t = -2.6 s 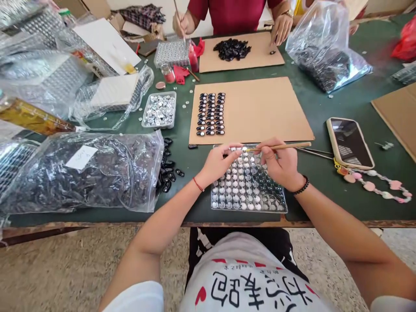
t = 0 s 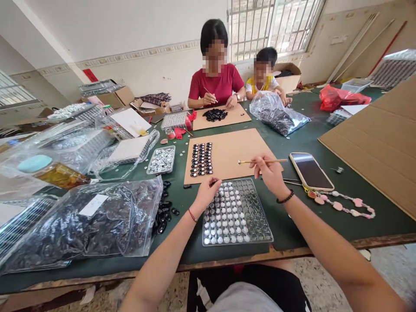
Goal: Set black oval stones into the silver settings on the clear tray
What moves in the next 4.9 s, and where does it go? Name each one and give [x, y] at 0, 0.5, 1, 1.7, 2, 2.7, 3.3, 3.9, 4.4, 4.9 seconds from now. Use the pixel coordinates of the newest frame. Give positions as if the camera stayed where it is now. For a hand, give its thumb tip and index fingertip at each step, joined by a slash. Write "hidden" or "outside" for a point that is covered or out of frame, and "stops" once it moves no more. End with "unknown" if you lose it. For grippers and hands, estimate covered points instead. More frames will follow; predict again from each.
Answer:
thin wooden picker stick: [263, 161] [248, 184] [247, 188] [245, 187] [244, 181] [236, 175] [234, 181] [234, 177] [219, 157] [214, 163]
black oval piece: [213, 182] [226, 189] [228, 189] [226, 188] [221, 188] [223, 186] [225, 193] [225, 188] [218, 166] [217, 172]
black oval piece: [187, 186] [187, 186] [187, 186] [187, 186] [187, 186] [187, 186] [185, 187] [185, 189] [185, 192] [194, 200]
left hand: [220, 178]/[220, 179] [234, 192]/[233, 186] [234, 192]/[234, 186] [233, 190]/[232, 186] [231, 190]/[230, 186] [230, 188]/[232, 184] [204, 207]/[198, 190] [185, 192]/[184, 189] [183, 190]/[183, 191] [184, 190]/[180, 197]
right hand: [257, 156]/[251, 159] [237, 186]/[235, 188] [236, 189]/[236, 191] [234, 189]/[234, 191] [235, 181]/[235, 187] [229, 186]/[231, 184] [229, 193]/[227, 192] [230, 189]/[228, 187] [221, 166]/[219, 165] [217, 167]/[217, 169]

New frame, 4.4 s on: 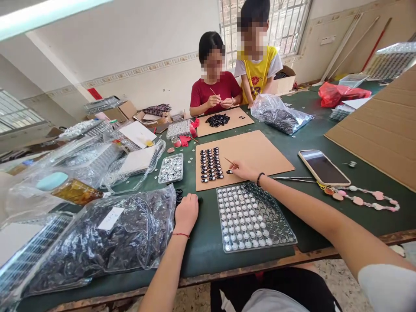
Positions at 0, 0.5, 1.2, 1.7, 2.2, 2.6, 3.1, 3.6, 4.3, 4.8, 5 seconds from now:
thin wooden picker stick: [230, 162] [226, 168] [227, 171] [250, 164] [256, 174] [254, 181] [251, 191] [267, 178] [263, 183] [279, 173] [271, 176]
black oval piece: [199, 200] [209, 208] [202, 208] hidden hidden hidden hidden hidden hidden hidden hidden
handful of black oval pieces: [180, 196] [180, 197] [183, 205] [196, 202] [220, 197] [232, 200] [227, 194] [227, 192] [232, 199] [199, 192] [208, 193]
black oval piece: hidden hidden hidden hidden hidden hidden hidden [229, 189] [236, 196] stops
left hand: [197, 199]/[197, 200] [199, 198]/[195, 205] [210, 206]/[208, 201] [199, 187]/[202, 189] [224, 183]/[226, 183] [243, 194]/[244, 190] [237, 191]/[236, 193] [239, 190]/[236, 188] [246, 196]/[244, 191] [194, 175]/[197, 177] [228, 183]/[227, 183]
right hand: [233, 171]/[231, 170] [229, 173]/[229, 175] [228, 175]/[232, 176] [247, 168]/[245, 176] [251, 177]/[251, 182] [247, 193]/[244, 194] [246, 191]/[244, 191] [257, 181]/[253, 187] [256, 184]/[250, 189] [275, 169]/[265, 175] [271, 174]/[262, 179]

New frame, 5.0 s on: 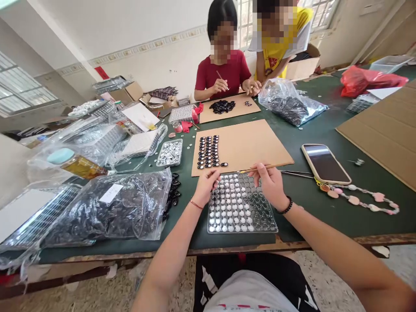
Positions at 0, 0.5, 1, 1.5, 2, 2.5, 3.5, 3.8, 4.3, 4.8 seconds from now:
thin wooden picker stick: [260, 168] [250, 179] [250, 181] [250, 182] [251, 183] [246, 186] [235, 175] [236, 151] [222, 153] [248, 166]
handful of black oval pieces: [199, 180] [223, 185] [224, 187] hidden hidden hidden hidden [215, 191] [211, 187] [214, 185]
black oval piece: [227, 183] [228, 182] [229, 184] [228, 185] [227, 185] [232, 186] [229, 181] [229, 161] [221, 158] [223, 159]
left hand: [218, 172]/[219, 172] [236, 186]/[235, 180] [238, 187]/[237, 181] [238, 187]/[237, 181] [237, 187]/[237, 181] [233, 182]/[237, 181] [233, 180]/[233, 175] [219, 180]/[220, 178] [217, 178]/[218, 170] [218, 173]/[220, 174]
right hand: [260, 166]/[252, 171] [243, 181]/[239, 183] [241, 182]/[238, 184] [241, 184]/[238, 185] [241, 185]/[239, 186] [238, 187]/[237, 188] [234, 185]/[231, 184] [229, 163]/[230, 162] [222, 157]/[225, 161] [242, 171]/[244, 180]

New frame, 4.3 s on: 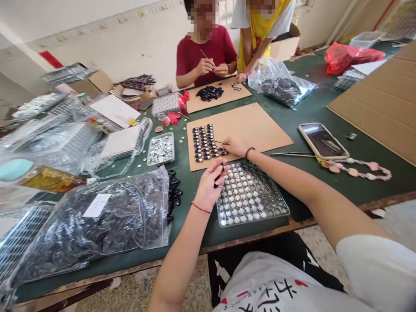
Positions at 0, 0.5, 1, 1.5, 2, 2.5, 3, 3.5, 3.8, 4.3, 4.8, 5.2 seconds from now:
thin wooden picker stick: [221, 142] [253, 152] [259, 155] [270, 158] [258, 169] [260, 167] [268, 159] [261, 155] [270, 153] [267, 164] [268, 171] [269, 171]
handful of black oval pieces: [218, 180] [221, 178] [234, 179] [246, 181] [231, 179] [210, 167] [190, 156] [172, 147] [218, 167] [230, 178] stops
black oval piece: hidden hidden [228, 175] [249, 177] [235, 174] [224, 173] [227, 172] [174, 142] [223, 166] [236, 174] stops
left hand: [224, 169]/[223, 161] [224, 163]/[225, 164] [240, 172]/[236, 177] [255, 178]/[254, 175] [242, 174]/[245, 169] [235, 169]/[234, 172] [240, 169]/[240, 166] [185, 143]/[180, 140] [228, 165]/[223, 169] [245, 176]/[242, 178] [246, 179]/[243, 174] [243, 176]/[244, 174]
right hand: [222, 147]/[225, 151] [249, 159]/[251, 168] [253, 158]/[251, 166] [262, 160]/[254, 166] [250, 173]/[245, 174] [249, 169]/[247, 171] [255, 162]/[252, 166] [262, 152]/[258, 158] [261, 154]/[257, 159] [255, 167]/[253, 172] [255, 173]/[250, 175] [255, 173]/[251, 175]

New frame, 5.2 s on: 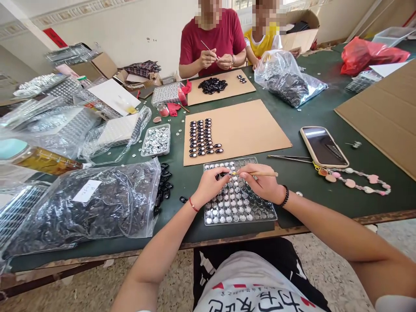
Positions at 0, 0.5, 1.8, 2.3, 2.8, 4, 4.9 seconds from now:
thin wooden picker stick: [257, 174] [259, 172] [251, 176] [253, 177] [257, 164] [225, 132] [263, 164]
handful of black oval pieces: [218, 177] [218, 177] [221, 180] [220, 179] [217, 176] [205, 175] [208, 172]
black oval piece: [224, 174] [223, 173] [227, 176] [227, 175] [221, 171] [218, 143] [217, 142]
left hand: [231, 175]/[233, 174] [231, 175]/[233, 172] [235, 179]/[237, 172] [235, 178]/[236, 171] [227, 171]/[231, 169] [207, 163]/[206, 161] [210, 160]/[212, 160]
right hand: [242, 175]/[238, 176] [243, 174]/[240, 177] [240, 176]/[238, 178] [240, 177]/[238, 180] [241, 168]/[239, 176] [222, 143]/[223, 142] [255, 166]/[253, 175]

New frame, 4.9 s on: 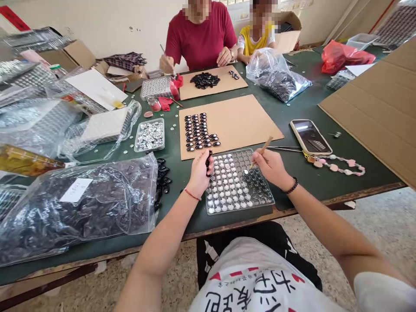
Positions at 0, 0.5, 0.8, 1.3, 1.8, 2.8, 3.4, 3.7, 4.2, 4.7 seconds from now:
thin wooden picker stick: [261, 153] [271, 156] [253, 136] [243, 152] [251, 158] [239, 161] [249, 155] [256, 147] [251, 147] [252, 151]
handful of black oval pieces: [208, 163] [208, 165] [212, 166] [219, 167] hidden hidden [216, 165] stops
black oval piece: [210, 153] [208, 156] [217, 164] [223, 163] [214, 163] [217, 162] [217, 160] [218, 161] [219, 162] [221, 164]
left hand: [210, 151]/[211, 151] [210, 150]/[212, 155] [228, 160]/[229, 155] [230, 162]/[229, 164] [225, 157]/[225, 161] [221, 161]/[221, 164] [221, 156]/[220, 161] [228, 158]/[229, 158] [175, 138]/[182, 142] [230, 167]/[227, 163]
right hand: [254, 155]/[252, 164] [256, 158]/[250, 165] [246, 134]/[239, 146] [245, 139]/[243, 152] [239, 159]/[235, 161] [232, 164]/[229, 165] [236, 158]/[234, 163] [246, 148]/[241, 155] [256, 140]/[249, 147] [240, 155]/[239, 156]

